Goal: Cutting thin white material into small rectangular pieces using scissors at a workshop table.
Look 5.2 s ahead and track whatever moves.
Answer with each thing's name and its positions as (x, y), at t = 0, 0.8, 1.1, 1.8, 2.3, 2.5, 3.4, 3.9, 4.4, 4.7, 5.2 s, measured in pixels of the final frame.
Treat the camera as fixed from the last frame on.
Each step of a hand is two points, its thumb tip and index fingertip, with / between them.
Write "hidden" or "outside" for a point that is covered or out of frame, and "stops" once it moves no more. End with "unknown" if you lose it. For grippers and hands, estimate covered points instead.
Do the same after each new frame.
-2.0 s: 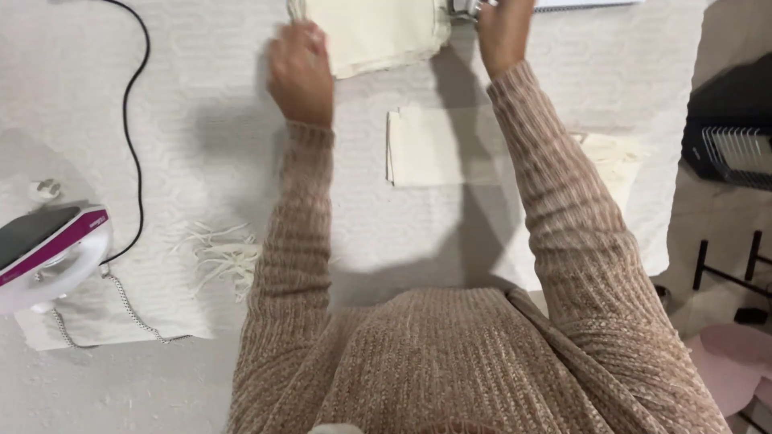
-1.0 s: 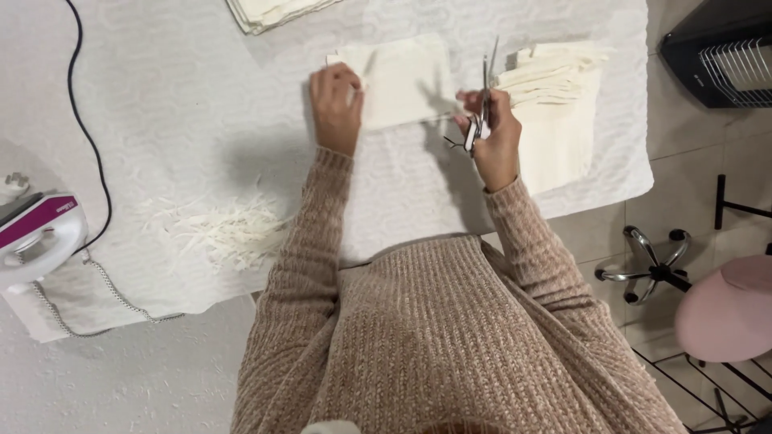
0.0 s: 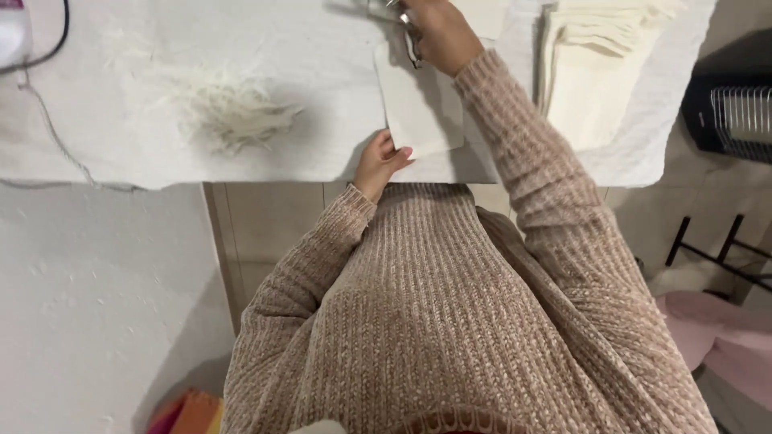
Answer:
metal scissors: (402, 22) (419, 184) (410, 181) (402, 178) (400, 168) (400, 166) (397, 147) (396, 138) (396, 129) (393, 118) (392, 106)
left hand: (408, 153)/(401, 131) (394, 144)/(391, 140) (391, 148)/(391, 144) (389, 151)/(388, 151) (386, 152)/(387, 150) (387, 154)/(388, 151) (388, 160)/(388, 154) (387, 158)/(388, 154) (388, 163)/(390, 154) stops
right hand: (417, 27)/(397, 6) (413, 201)/(418, 207) (397, 193)/(403, 198) (385, 189)/(397, 199) (385, 179)/(397, 190) (384, 178)/(397, 190) (379, 161)/(394, 172) (379, 151)/(395, 163) (378, 142)/(396, 156) (376, 130)/(393, 146) (374, 117)/(395, 132)

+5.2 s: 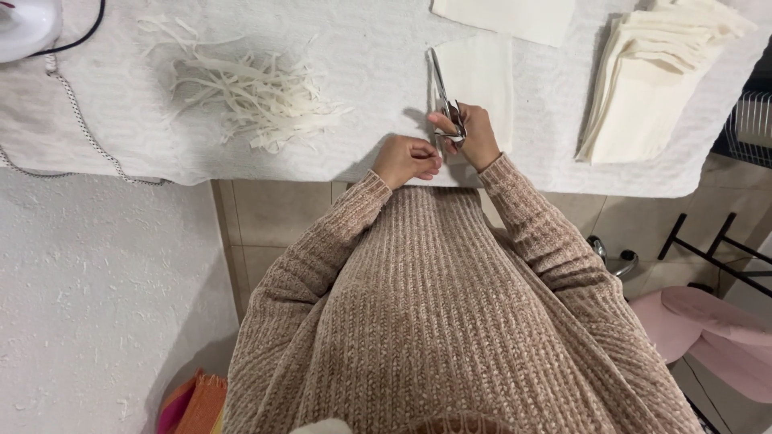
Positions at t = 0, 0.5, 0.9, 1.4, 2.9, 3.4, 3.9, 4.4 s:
metal scissors: (448, 102) (451, 96) (531, 128) (534, 124) (436, 196) (438, 201) (430, 195) (432, 200)
white fabric rectangle: (475, 92) (480, 91) (480, 91) (479, 85) (459, 104) (462, 109) stops
left hand: (434, 161)/(435, 154) (420, 159)/(417, 151) (338, 84)/(337, 54) (465, 47)/(463, 30) (407, 161)/(407, 161) (405, 158)/(405, 156) (412, 163)/(412, 162) (412, 165)/(413, 163)
right hand: (427, 114)/(447, 130) (435, 112)/(453, 118) (509, 132)/(532, 125) (518, 125)/(528, 121) (424, 217)/(430, 207) (423, 218)/(429, 211) (415, 213)/(422, 207) (416, 215)/(428, 215)

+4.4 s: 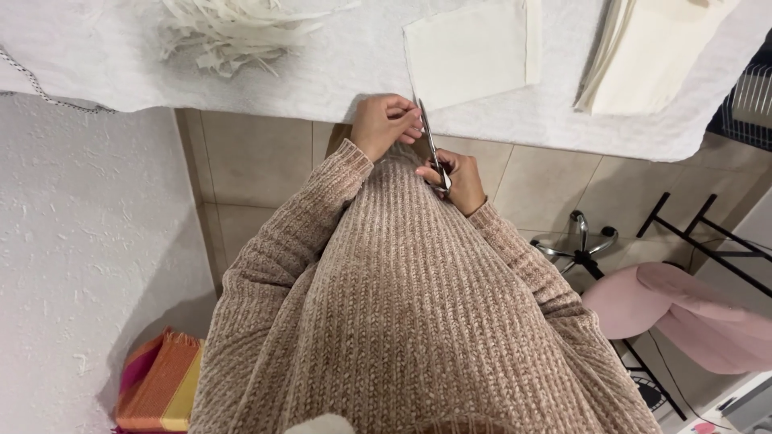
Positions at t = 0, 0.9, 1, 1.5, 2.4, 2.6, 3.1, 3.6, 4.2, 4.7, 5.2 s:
metal scissors: (433, 153) (432, 133) (433, 129) (432, 124) (434, 108) (435, 104) (435, 98) (435, 87) (597, 25) outside outside
white fabric rectangle: (473, 52) (478, 52) (479, 53) (481, 57) (485, 60) (486, 63) (486, 65) (493, 68) (489, 61) (477, 49) (466, 7)
thin white fabric strip: hidden hidden hidden hidden (419, 87) (420, 87) (418, 83) (421, 85) (287, 70) hidden hidden
left hand: (415, 111)/(415, 109) (416, 117)/(418, 114) (417, 119)/(419, 115) (417, 121)/(420, 116) (419, 129)/(420, 123) (419, 130)/(420, 124) (420, 130)/(421, 125) (425, 138)/(422, 129) (313, 66)/(305, 54) (433, 41)/(423, 10) outside
right hand: (415, 169)/(426, 170) (416, 145)/(424, 151) (416, 141)/(423, 146) (415, 135)/(424, 141) (417, 121)/(427, 130) (416, 117)/(428, 126) (418, 113)/(428, 121) (416, 104)/(427, 113) (572, 53)/(597, 8) (543, 41)/outside (523, 20)/(534, 2)

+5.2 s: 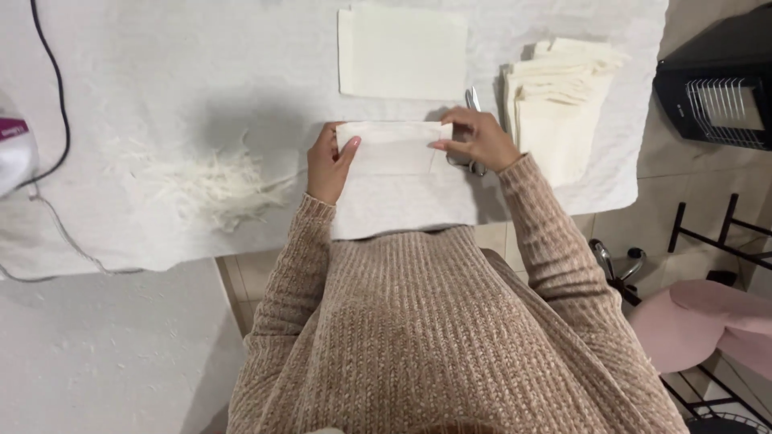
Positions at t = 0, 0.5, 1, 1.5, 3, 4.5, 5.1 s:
metal scissors: (475, 130) (475, 130) (475, 130) (475, 130) (475, 130) (475, 130) (424, 107)
white fabric rectangle: (393, 145) (401, 99) (511, 25) outside hidden hidden hidden
white fabric rectangle: (402, 53) (402, 53) (408, 69) (412, 66) (324, 135) (371, 143) (341, 141)
left hand: (358, 138)/(349, 127) (345, 87)/(345, 84) (347, 46)/(331, 30) (368, 44)/(351, 8) (250, 108)/(261, 106) (394, 194)/(390, 159) (377, 217)/(375, 208)
right hand: (435, 144)/(440, 131) (464, 87)/(466, 82) outside outside (374, 123)/(334, 61) (469, 111)/(476, 102) (442, 98)/(445, 89)

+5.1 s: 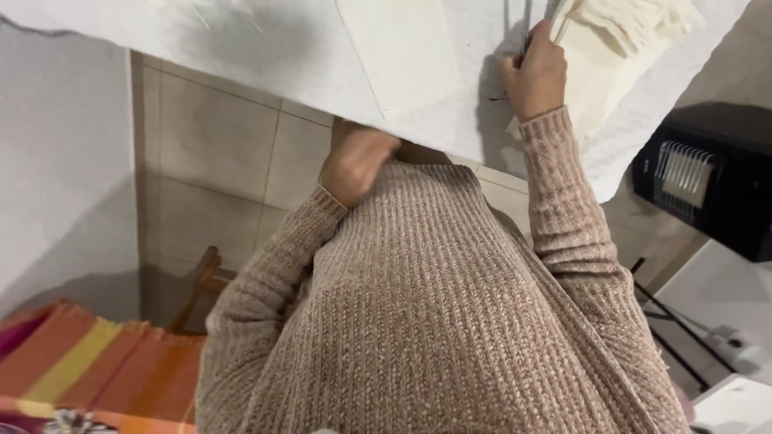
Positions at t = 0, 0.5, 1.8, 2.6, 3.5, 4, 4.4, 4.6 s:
metal scissors: (521, 48) (431, 137) (414, 139) (408, 132) (395, 117) (387, 106) (388, 100) (387, 97)
white fabric rectangle: (401, 48) (401, 48) (416, 47) (414, 44) (417, 43) (424, 42) stops
left hand: (393, 155)/(396, 143) (363, 101)/(366, 96) (395, 107)/(395, 106) (398, 114)/(399, 110) (401, 121)/(401, 115) (407, 127)/(406, 121) stops
right hand: (514, 52)/(525, 42) (444, 163)/(427, 132) (411, 165)/(421, 165) (407, 151)/(419, 155) (400, 138)/(416, 143) (400, 127)/(414, 132) (402, 119)/(418, 127) (401, 115)/(417, 123)

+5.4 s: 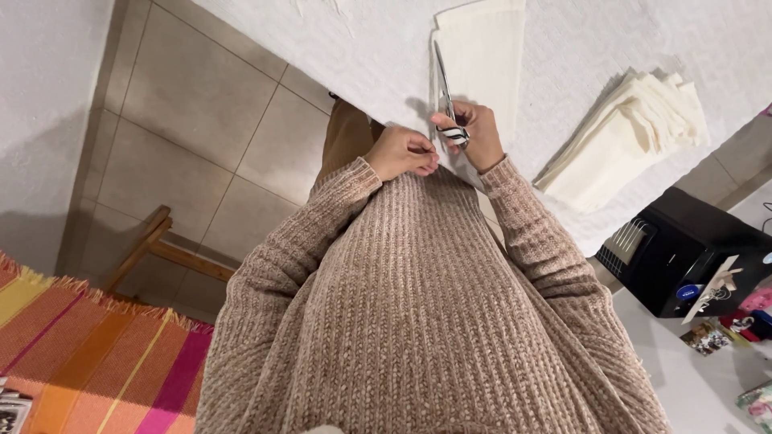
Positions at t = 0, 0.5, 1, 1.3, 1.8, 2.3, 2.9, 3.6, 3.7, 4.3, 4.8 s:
metal scissors: (449, 99) (444, 87) (496, 20) (519, 34) (627, 124) (587, 193) (552, 183) (496, 118) (443, 175) (414, 178) (417, 181)
white fabric rectangle: (480, 72) (478, 70) (473, 89) (482, 96) (587, 69) (505, 174) (476, 141) (462, 75) (462, 79) (482, 115) (482, 116)
thin white fabric strip: (432, 106) (424, 107) (367, 18) stops
left hand: (431, 158)/(434, 153) (430, 164)/(432, 159) (315, 28)/(315, 17) (461, 64)/outside (581, 104)/(579, 101) (460, 154)/(480, 144) (443, 113)/(445, 106) (392, 72)/(393, 78) (393, 87)/(393, 89) (417, 136)/(413, 133) (421, 136)/(417, 135)
right hand: (431, 116)/(444, 128) (425, 101)/(441, 113) (502, 20)/(505, 5) (513, 41)/(517, 24) (605, 104)/(627, 111) (579, 186)/(573, 177) (534, 176)/(534, 160) (470, 119)/(480, 118) (433, 166)/(440, 166) (397, 187)/(404, 194) (399, 191)/(411, 200)

